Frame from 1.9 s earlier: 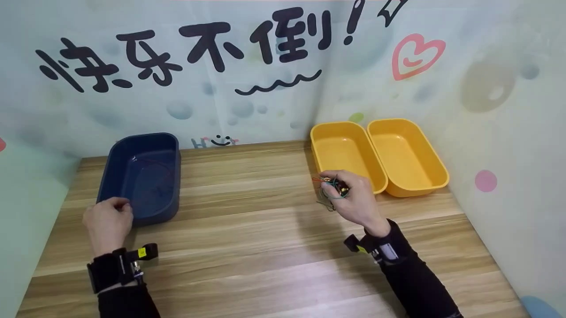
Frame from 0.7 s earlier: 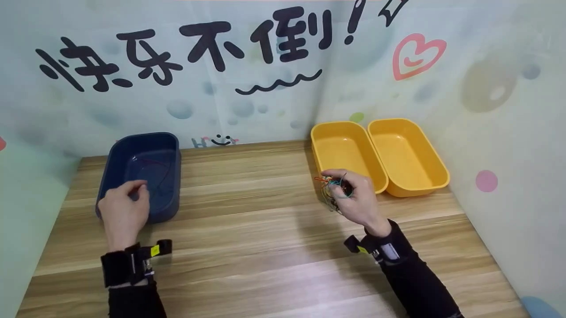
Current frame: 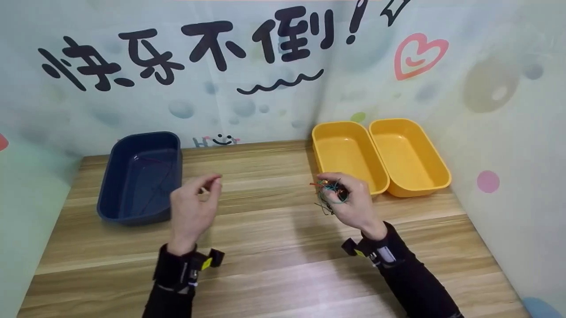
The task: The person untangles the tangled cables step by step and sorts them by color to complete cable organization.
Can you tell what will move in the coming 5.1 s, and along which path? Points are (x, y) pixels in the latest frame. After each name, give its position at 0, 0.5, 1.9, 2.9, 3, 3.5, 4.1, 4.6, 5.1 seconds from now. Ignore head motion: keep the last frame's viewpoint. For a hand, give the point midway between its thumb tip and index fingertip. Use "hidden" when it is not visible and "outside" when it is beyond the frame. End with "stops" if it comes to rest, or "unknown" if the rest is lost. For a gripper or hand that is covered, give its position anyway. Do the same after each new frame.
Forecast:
tangled cable bundle: (332, 193) (323, 200) (310, 216) (307, 218) (307, 217) (305, 217) (325, 204) (334, 196) (346, 179)
thin red cable: hidden hidden (291, 207) (289, 206) (288, 206) (289, 207) (295, 201) (305, 202) (316, 209)
left hand: (217, 172) (269, 195) (294, 216) (291, 210) (293, 209) (290, 207) (271, 199) (282, 208) (297, 227)
right hand: (321, 178) (314, 184) (297, 198) (295, 203) (294, 203) (295, 204) (315, 185) (328, 174) (338, 160)

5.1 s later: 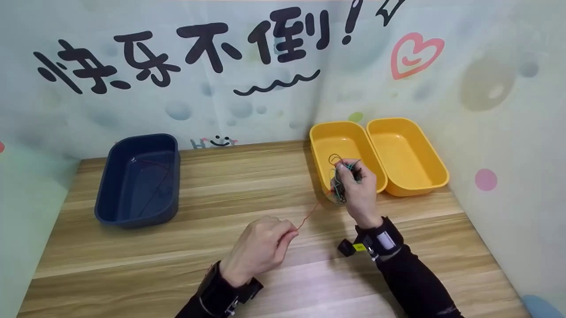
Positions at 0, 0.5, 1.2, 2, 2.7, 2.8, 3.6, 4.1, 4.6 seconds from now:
tangled cable bundle: (343, 179) (346, 177) (349, 175) (343, 182) (323, 218) (320, 219) (313, 227) (312, 230) (316, 222)
thin red cable: (314, 209) (314, 206) (311, 204) (296, 194) (262, 195) (259, 195) (252, 198) stops
left hand: (295, 228) (291, 224) (285, 221) (259, 204) (220, 180) (217, 179) (210, 176) (209, 176) (204, 175)
right hand: (335, 160) (338, 157) (345, 152) (333, 159) (304, 204) (300, 207) (295, 215) (294, 218) (301, 207)

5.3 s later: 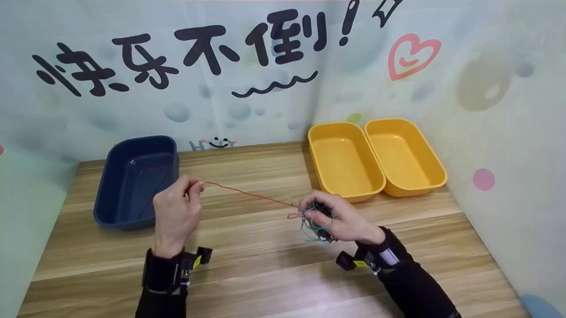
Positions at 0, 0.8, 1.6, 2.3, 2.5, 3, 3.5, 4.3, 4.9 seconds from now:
tangled cable bundle: (317, 220) (338, 183) (336, 191) (328, 221) (336, 218) (340, 205) (342, 195) stops
thin red cable: (250, 194) (284, 192) (264, 187) (246, 199) (184, 173) (178, 153) (139, 165) (132, 184) (150, 196)
thin red cable: hidden hidden hidden (305, 221) (313, 215) (320, 196) (323, 180) (324, 176) (324, 176)
left hand: (202, 177) (244, 204) (211, 189) (182, 177) (154, 173) (113, 175) (81, 191) (89, 201) (111, 207)
right hand: (303, 205) (329, 160) (323, 171) (313, 211) (319, 208) (326, 188) (330, 176) (331, 172) (331, 171)

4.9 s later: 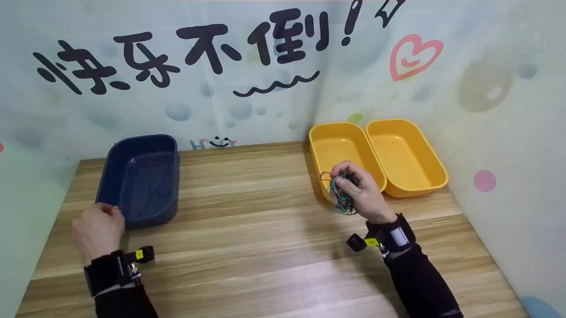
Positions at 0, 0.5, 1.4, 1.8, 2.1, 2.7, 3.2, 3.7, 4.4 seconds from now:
tangled cable bundle: (343, 193) (344, 192) (346, 185) (345, 187) (335, 195) (313, 220) (311, 218) (314, 215) (310, 220)
thin red cable: (325, 176) (327, 174) (332, 165) (329, 168) (319, 179) (291, 213) (285, 211) (287, 209) (281, 210)
left hand: (111, 205) (114, 207) (114, 190) (150, 168) (215, 175) (287, 208) (279, 206) (277, 206) (269, 203)
right hand: (332, 171) (333, 170) (339, 159) (335, 162) (324, 174) (298, 203) (298, 201) (301, 196) (298, 203)

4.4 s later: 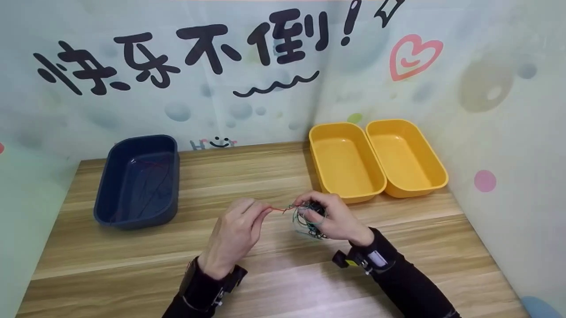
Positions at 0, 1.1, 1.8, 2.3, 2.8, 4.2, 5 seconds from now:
tangled cable bundle: (310, 220) (309, 232) (308, 232) (309, 234) (311, 235) (314, 231) (321, 215)
thin red cable: (281, 209) (268, 204) (259, 200) (256, 202) (255, 202) (211, 173) (206, 158)
left hand: (269, 203) (242, 186) (224, 181) (219, 179) (216, 179) (164, 167) (160, 165)
right hand: (298, 203) (292, 221) (294, 221) (295, 224) (297, 224) (300, 219) (307, 199)

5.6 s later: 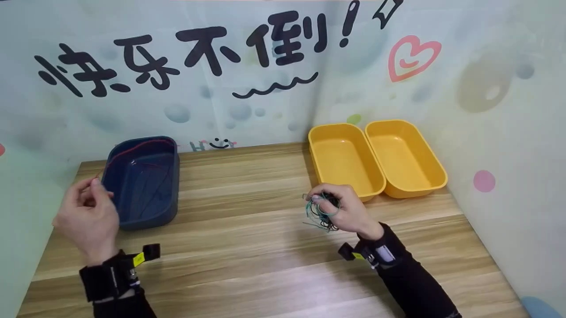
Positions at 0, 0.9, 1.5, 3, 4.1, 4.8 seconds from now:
tangled cable bundle: (323, 210) (322, 209) (322, 208) (316, 190) (284, 221) (270, 219)
thin red cable: (135, 145) (128, 165) (128, 166) hidden hidden hidden
left hand: (96, 173) (98, 187) (114, 192) (258, 183) (284, 198) (276, 197)
right hand: (309, 194) (309, 194) (309, 193) (308, 178) (279, 214) (288, 207)

